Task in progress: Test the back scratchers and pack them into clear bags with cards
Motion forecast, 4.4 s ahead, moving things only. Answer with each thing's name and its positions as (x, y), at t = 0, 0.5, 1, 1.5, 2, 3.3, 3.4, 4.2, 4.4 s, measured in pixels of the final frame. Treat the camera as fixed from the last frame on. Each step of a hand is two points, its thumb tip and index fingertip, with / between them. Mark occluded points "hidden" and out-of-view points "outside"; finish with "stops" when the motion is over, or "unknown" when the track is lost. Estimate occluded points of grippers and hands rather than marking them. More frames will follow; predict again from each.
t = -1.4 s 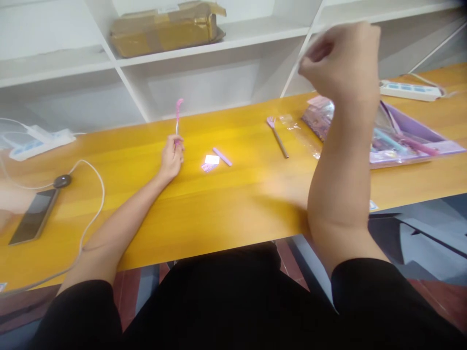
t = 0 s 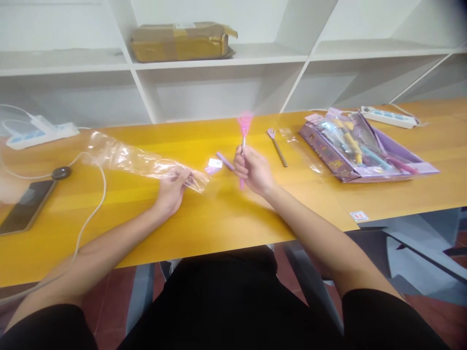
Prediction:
pink telescopic back scratcher: (243, 151) (218, 183) (223, 175) (217, 184) (213, 186) (183, 169) stops
clear plastic bag: (144, 162) (123, 161) (130, 160) (136, 162) (153, 169) (163, 163) (163, 162) (177, 167) (180, 171)
left hand: (192, 169)/(186, 178) (169, 153)/(166, 163) (174, 155)/(170, 165) (180, 163)/(178, 171) (203, 180)/(201, 182) (185, 163)/(181, 167) (183, 161)/(181, 166) (208, 188)/(207, 192) (204, 182)/(205, 187)
right hand: (238, 149)/(235, 157) (218, 183)/(220, 198) (222, 176)/(220, 189) (218, 185)/(217, 195) (215, 188)/(206, 175) (215, 181)/(216, 185) (215, 182)/(217, 188) (209, 198)/(208, 183) (212, 212)/(206, 189)

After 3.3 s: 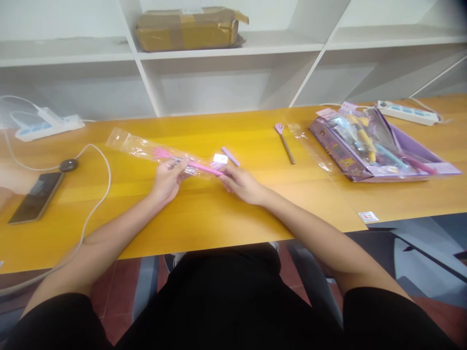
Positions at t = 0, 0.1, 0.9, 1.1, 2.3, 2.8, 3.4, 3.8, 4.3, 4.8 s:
pink telescopic back scratcher: (188, 163) (189, 163) (188, 167) (189, 167) (197, 166) stops
clear plastic bag: (168, 157) (168, 157) (183, 162) (185, 165) (194, 164) stops
left hand: (190, 157)/(186, 162) (189, 156)/(186, 161) (213, 183)/(212, 187) (209, 177)/(210, 182) (214, 187)/(212, 195) (218, 204)/(215, 197) (218, 200)/(215, 196) (219, 199)/(216, 197) (221, 200)/(215, 199) (220, 202)/(216, 203)
right hand: (220, 176)/(221, 180) (220, 177)/(223, 183) (214, 194)/(214, 178) (216, 207)/(211, 184) (216, 198)/(215, 196) (215, 199)/(214, 192) (213, 195)/(223, 185) (213, 194)/(225, 189) (213, 196)/(216, 200) (215, 200)/(221, 205)

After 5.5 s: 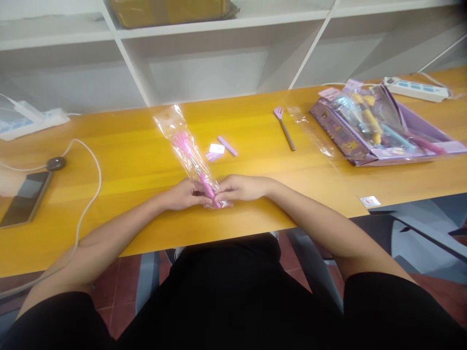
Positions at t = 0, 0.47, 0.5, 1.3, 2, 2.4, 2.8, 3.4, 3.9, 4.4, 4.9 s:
pink telescopic back scratcher: (197, 170) (201, 172) (201, 172) (210, 185) (209, 211) (211, 221) (212, 231) (213, 238) stops
clear plastic bag: (191, 158) (195, 159) (195, 159) (208, 178) (208, 205) (211, 215) (213, 225) (213, 230) stops
purple and white header card: (217, 149) (217, 149) (217, 149) (217, 149) (217, 149) (220, 155) (222, 155) (212, 161) (209, 165) stops
left hand: (215, 205)/(217, 205) (214, 205)/(216, 208) (214, 205)/(216, 208) (203, 169)/(206, 171) (203, 167)/(200, 154) (205, 168)/(203, 165) (203, 165)/(202, 162) (205, 170)/(205, 171) (203, 170)/(204, 165) (205, 165)/(203, 171) (205, 165)/(202, 171)
right hand: (214, 203)/(217, 211) (217, 203)/(219, 212) (218, 203)/(219, 212) (223, 212)/(224, 221) (222, 159)/(212, 149) (221, 160)/(216, 151) (225, 155)/(219, 152) (215, 161)/(216, 157) (212, 169)/(217, 163) (212, 169)/(213, 163) (212, 171)/(213, 165)

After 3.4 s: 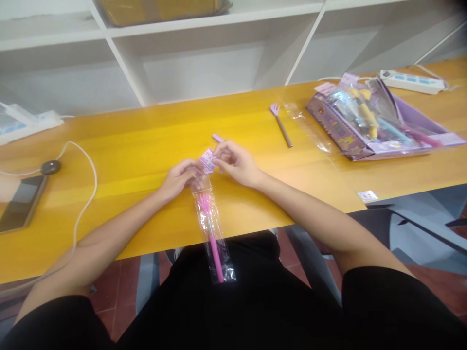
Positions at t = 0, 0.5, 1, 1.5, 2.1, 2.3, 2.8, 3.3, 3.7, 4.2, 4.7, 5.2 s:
clear plastic bag: (212, 229) (212, 232) (212, 231) (213, 232) (213, 234) (213, 235) (214, 236) (214, 236) (214, 237) (215, 241) stops
purple and white header card: (207, 160) (205, 165) (204, 166) (204, 168) (203, 174) (204, 176) (204, 186) (204, 186) (205, 187) (203, 191) stops
left hand: (201, 170)/(201, 170) (200, 170)/(200, 165) (201, 165)/(199, 170) (201, 165)/(199, 171) (200, 167)/(198, 170) (201, 166)/(199, 168) (201, 165)/(200, 166) (202, 166)/(201, 168) (200, 166)/(203, 173) (207, 180)/(205, 179) (208, 191)/(208, 180) (207, 193)/(209, 179)
right hand: (211, 160)/(212, 156) (208, 169)/(213, 162) (209, 168)/(210, 162) (208, 170)/(210, 165) (209, 172)/(206, 170) (210, 172)/(205, 171) (210, 179)/(203, 181) (210, 176)/(203, 167) (208, 178)/(209, 177) (210, 190)/(209, 191) (211, 193)/(209, 194) (209, 190)/(222, 192)

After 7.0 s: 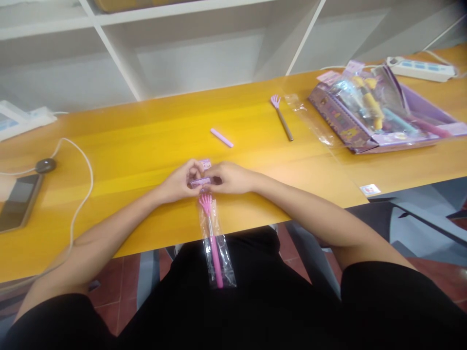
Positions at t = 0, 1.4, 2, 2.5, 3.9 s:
pink telescopic back scratcher: (213, 240) (215, 241) (218, 244) (408, 67) (384, 90)
clear plastic bag: (215, 236) (217, 237) (219, 241) (414, 57) (383, 87)
purple and white header card: (201, 182) (204, 185) (204, 182) outside (372, 49)
purple-claw metal back scratcher: (282, 118) (282, 118) (282, 118) (282, 118) (204, 167)
lilac handle sleeve: (222, 137) (222, 137) (222, 137) (222, 137) (183, 166)
left hand: (206, 191)/(200, 176) (200, 196)/(206, 178) (207, 190)/(209, 178) (205, 187)/(211, 178) (195, 165)/(203, 172)
right hand: (203, 189)/(213, 186) (214, 191)/(216, 190) (210, 248)/(210, 225) (371, 70)/(387, 62) (199, 168)/(206, 170)

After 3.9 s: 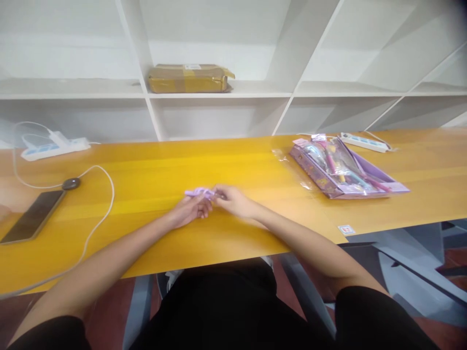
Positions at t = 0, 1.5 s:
purple-claw metal back scratcher: (217, 195) (243, 173)
left hand: (207, 194)/(210, 201) (210, 197)/(213, 189)
right hand: (208, 197)/(213, 199) (245, 161)/(239, 173)

